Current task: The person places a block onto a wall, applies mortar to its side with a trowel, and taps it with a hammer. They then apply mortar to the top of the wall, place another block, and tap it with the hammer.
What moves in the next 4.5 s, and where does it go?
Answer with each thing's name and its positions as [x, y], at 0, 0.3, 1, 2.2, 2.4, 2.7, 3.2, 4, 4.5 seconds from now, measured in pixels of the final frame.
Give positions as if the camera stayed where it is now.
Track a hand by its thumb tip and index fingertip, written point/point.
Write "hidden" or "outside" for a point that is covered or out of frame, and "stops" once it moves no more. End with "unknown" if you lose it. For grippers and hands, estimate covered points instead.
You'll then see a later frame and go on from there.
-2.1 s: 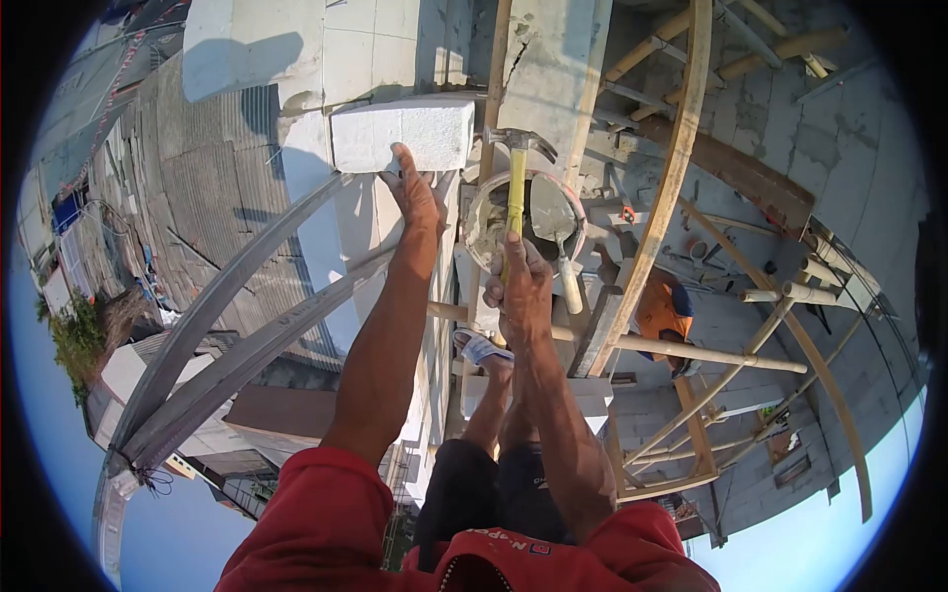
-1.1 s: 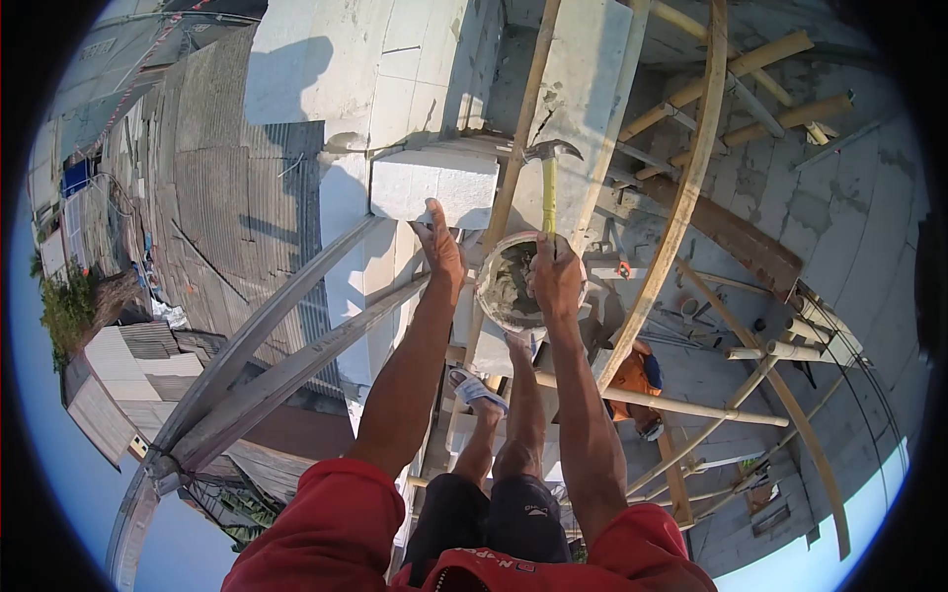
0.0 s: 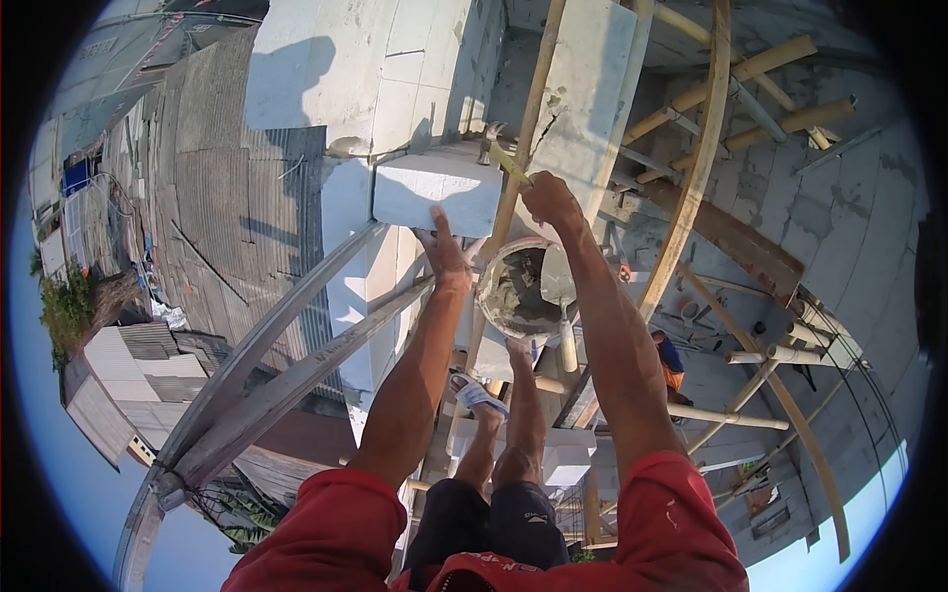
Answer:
white concrete block: [437, 192] [435, 195] [432, 201] [438, 290] [446, 279] [457, 263] [474, 239] [471, 222] [456, 238]
yellow-handled claw hammer: [508, 163] [499, 161] [550, 226] [451, 429] [490, 392] [506, 354] [506, 322] [556, 228] [555, 228]
left hand: [436, 208]/[418, 213] [436, 208]/[418, 215] [435, 209]/[415, 214] [463, 286]/[438, 266] [454, 245]/[418, 214] [453, 231]/[417, 195] [466, 220]/[420, 174] [461, 223]/[435, 197] [460, 227]/[443, 198]
right hand: [521, 187]/[528, 195] [514, 187]/[523, 192] [575, 253]/[567, 277] [542, 362]/[533, 374] [539, 342]/[531, 340] [528, 310]/[518, 317] [515, 294]/[507, 308] [575, 194]/[574, 205] [597, 190]/[598, 195]

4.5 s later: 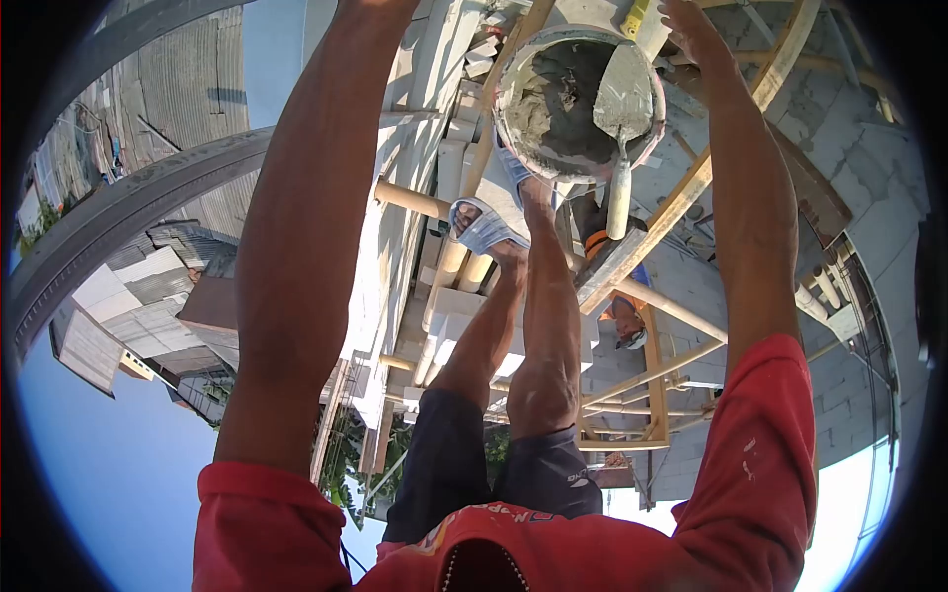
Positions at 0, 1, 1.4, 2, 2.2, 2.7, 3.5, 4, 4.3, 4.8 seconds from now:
yellow-handled claw hammer: [637, 18] outside stops
pointed masonry trowel: [624, 107] [637, 142] [576, 146] [577, 159] [560, 90] outside outside outside outside outside
left hand: outside [474, 308]/[462, 292] [422, 349]/[418, 335] [257, 175]/[262, 167] [255, 63]/[251, 60] [298, 41]/[286, 48] [290, 40]/[284, 48] stops
right hand: [677, 11]/[671, 22] [627, 228]/[654, 214] [614, 188]/[619, 181] [639, 222]/[630, 224] [634, 206]/[618, 183] [443, 18]/outside outside/[476, 4] outside outside outside

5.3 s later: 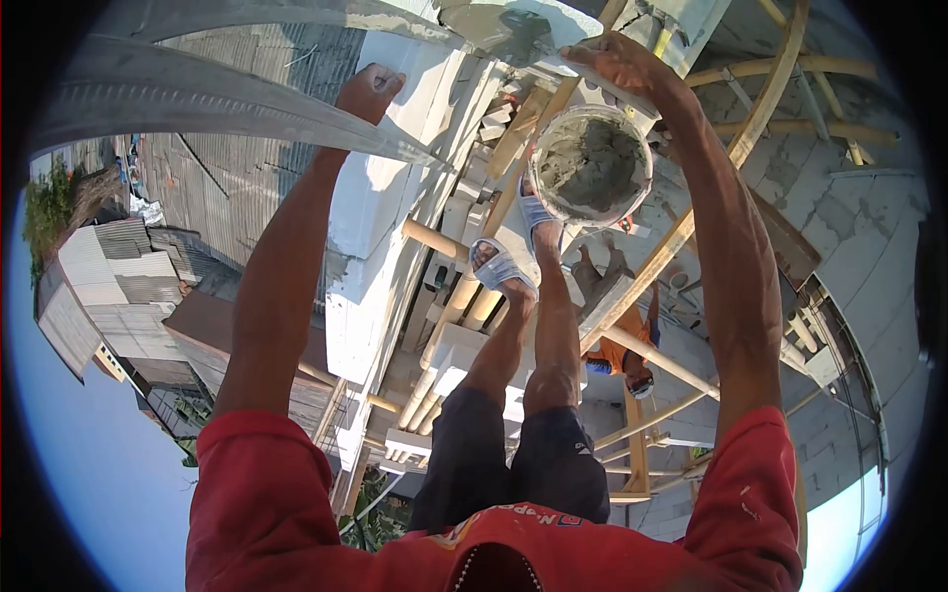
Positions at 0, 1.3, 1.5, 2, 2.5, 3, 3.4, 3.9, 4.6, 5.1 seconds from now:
pointed masonry trowel: [501, 33] [613, 203] [606, 176] [595, 183] stops
red mortar bucket: [590, 164] [590, 164] [590, 164] [590, 164] [590, 164] [590, 164] [590, 164] [590, 164] [586, 164] [613, 150]
left hand: [404, 77]/[390, 79] [331, 172]/[321, 179] [365, 290]/[369, 292] [384, 417]/[395, 414] [429, 442]/[438, 432] [507, 473]/[518, 469] [529, 466]/[550, 447] [502, 470]/[522, 455] [541, 484]/[541, 474] [549, 486]/[551, 475]
right hand: [556, 57]/[570, 60] [619, 250]/[619, 255] [615, 234]/[616, 242] [609, 332]/[625, 317] [664, 328]/[672, 314] [568, 290]/[580, 265] [543, 289]/[555, 265] [504, 349]/[526, 332] [552, 263]/[565, 254] [564, 238]/[580, 223]

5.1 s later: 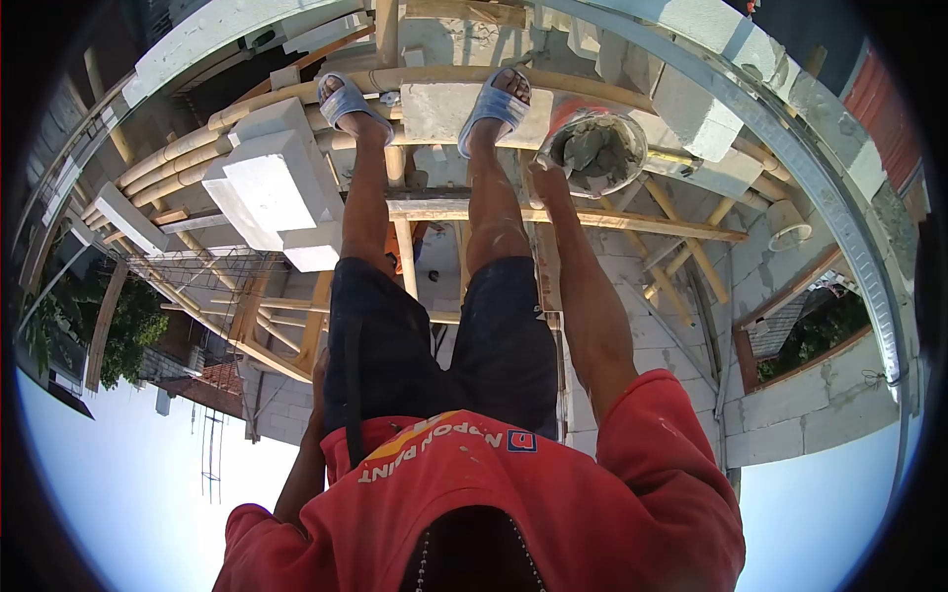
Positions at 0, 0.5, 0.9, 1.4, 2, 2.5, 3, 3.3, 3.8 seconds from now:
red mortar bucket: [595, 151] [593, 148] [589, 150] [623, 141] [452, 136] [421, 136] [428, 139] stops
left hand: [346, 364]/[343, 350] [350, 366]/[349, 350] [332, 377]/[335, 366] [277, 386]/[282, 371] [301, 336]/[321, 305] [274, 318]/[266, 294] [333, 267]/[314, 240] [397, 185]/[370, 173] [425, 180]/[418, 185]
right hand: [528, 161]/[539, 162] [554, 179]/[565, 184] [594, 197]/[597, 185] [625, 232]/[641, 225] [393, 267]/[440, 252] [390, 169]/[406, 174] [391, 173]/[397, 183] [552, 126]/[544, 138] [640, 138]/[640, 146]

